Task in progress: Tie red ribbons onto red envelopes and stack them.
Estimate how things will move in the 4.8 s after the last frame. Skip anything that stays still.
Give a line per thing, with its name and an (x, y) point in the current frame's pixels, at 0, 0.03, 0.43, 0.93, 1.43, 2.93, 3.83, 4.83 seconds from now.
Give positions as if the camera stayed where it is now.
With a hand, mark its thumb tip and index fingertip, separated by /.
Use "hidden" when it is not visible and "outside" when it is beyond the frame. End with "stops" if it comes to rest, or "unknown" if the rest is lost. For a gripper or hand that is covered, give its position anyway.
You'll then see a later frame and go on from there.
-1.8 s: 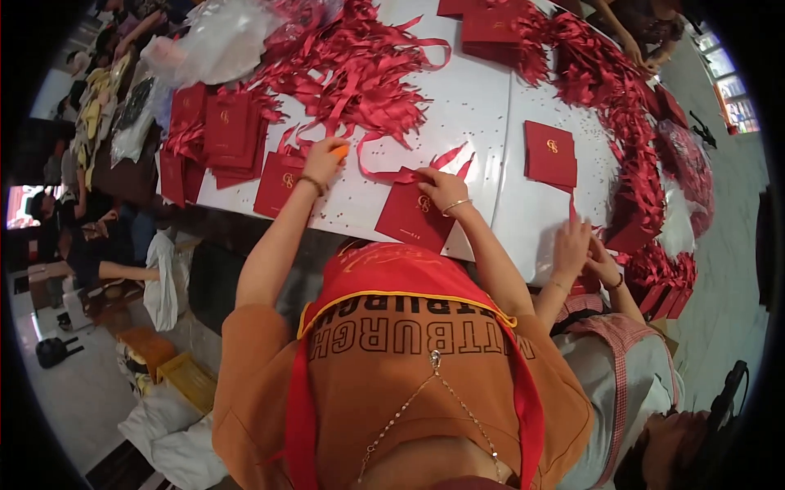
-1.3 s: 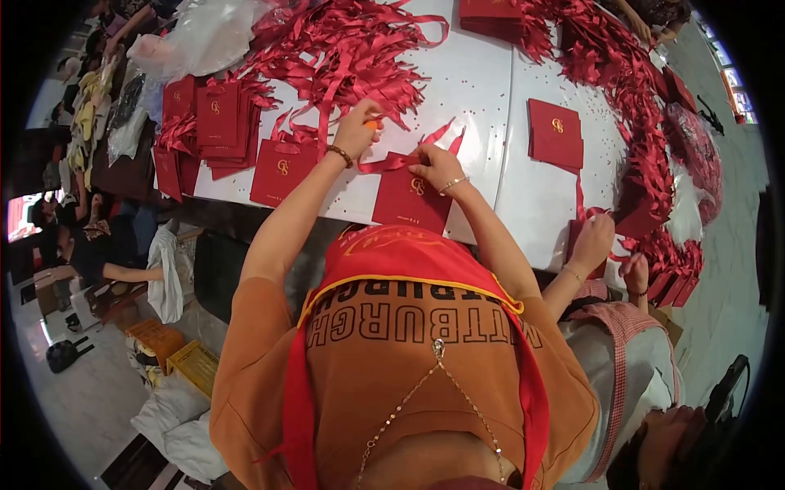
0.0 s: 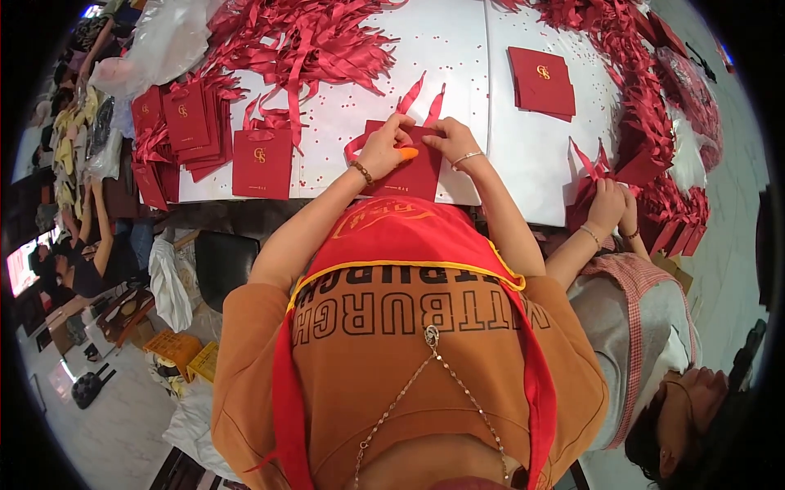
red satin ribbon: (355, 147) (355, 147) (353, 147) (353, 147) (354, 147) (356, 147) (396, 151) (381, 154)
left hand: (415, 154)/(410, 125) (416, 154)/(412, 125) (416, 146)/(416, 134) (412, 138)/(411, 132) (416, 138)/(414, 134) (412, 140)/(414, 132) (407, 126)/(395, 127) (406, 99)/(389, 110)

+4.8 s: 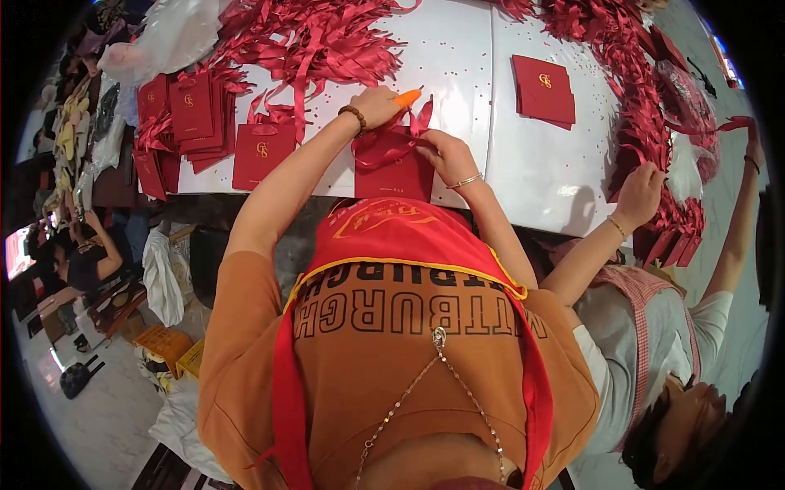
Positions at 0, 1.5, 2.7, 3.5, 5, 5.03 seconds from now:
red paper envelope bag with gold logo: (394, 164) (386, 150) (261, 151) (273, 154) (211, 101) (208, 99)
red satin ribbon: (383, 154) (394, 115) hidden hidden hidden hidden
loose red satin ribbon: (299, 104) (299, 104) (396, 93) (370, 104) stops
left hand: (411, 102)/(393, 112) (370, 135)/(363, 120) (393, 98)/(401, 88) (269, 161)/(242, 159) (199, 111)/(182, 103) (197, 111)/(180, 101)
right hand: (421, 148)/(420, 138) (408, 125)/(418, 118) (400, 141)/(407, 122) (300, 166)/(315, 136) (241, 117)/(242, 109) (243, 116)/(244, 108)

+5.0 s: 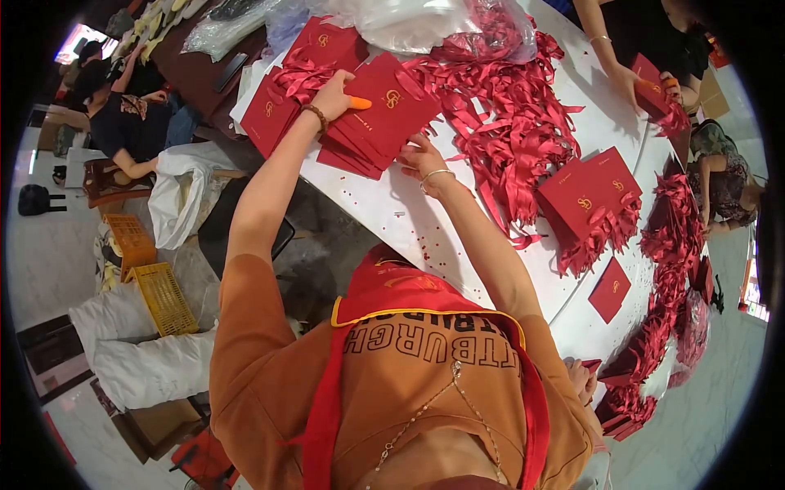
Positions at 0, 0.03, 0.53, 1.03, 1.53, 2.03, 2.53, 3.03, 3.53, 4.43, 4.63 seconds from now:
red paper envelope bag with gold logo: (386, 108) (387, 105) (328, 61) (377, 110) (370, 115) (382, 119) (387, 125) (402, 138) hidden hidden hidden
stack of red envelope bags: (361, 141) (361, 141) (366, 115) (366, 126) (363, 124) (374, 129) (379, 134) (390, 146) (422, 182) (398, 195) (400, 191)
left hand: (366, 105)/(350, 77) (366, 103)/(351, 74) (314, 71)/(319, 52) (356, 104)/(352, 85) (347, 109)/(350, 90) (353, 118)/(353, 98) (364, 126)/(343, 115) (373, 140)/(352, 119) (402, 175)/(406, 139) (388, 148)/(384, 145) (394, 138)/(407, 106)
right hand: (403, 149)/(404, 139) (405, 150)/(406, 140) (408, 144)/(410, 136) (401, 142)/(404, 133) (406, 138)/(410, 140) (445, 108)/(440, 108) (400, 123)/(426, 116) (417, 149)/(421, 140) (400, 245)/(400, 223) (433, 208)/(424, 158) (434, 209)/(425, 159)

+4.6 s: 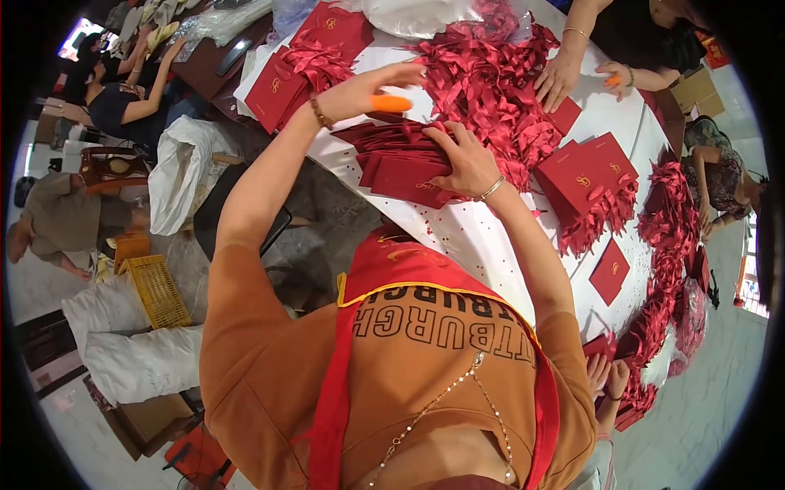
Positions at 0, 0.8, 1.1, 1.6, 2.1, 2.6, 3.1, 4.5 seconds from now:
stack of red envelope bags: (405, 159) (416, 160) (424, 165) (434, 165) (405, 158) (404, 169) (413, 164) (406, 150)
left hand: (401, 107)/(413, 79) (396, 183)/(395, 126) (399, 182)/(400, 135) (397, 178)/(402, 138) (387, 170)/(365, 116) (391, 199)/(379, 132) (361, 137)/(382, 120) (366, 97)/(377, 97)
right hand: (437, 181)/(429, 131) (425, 164)/(453, 126) (440, 128)/(456, 128) (489, 132)/(488, 126) (450, 147)/(440, 121) (418, 208)/(449, 144) (422, 195)/(462, 130) (423, 194)/(446, 146)

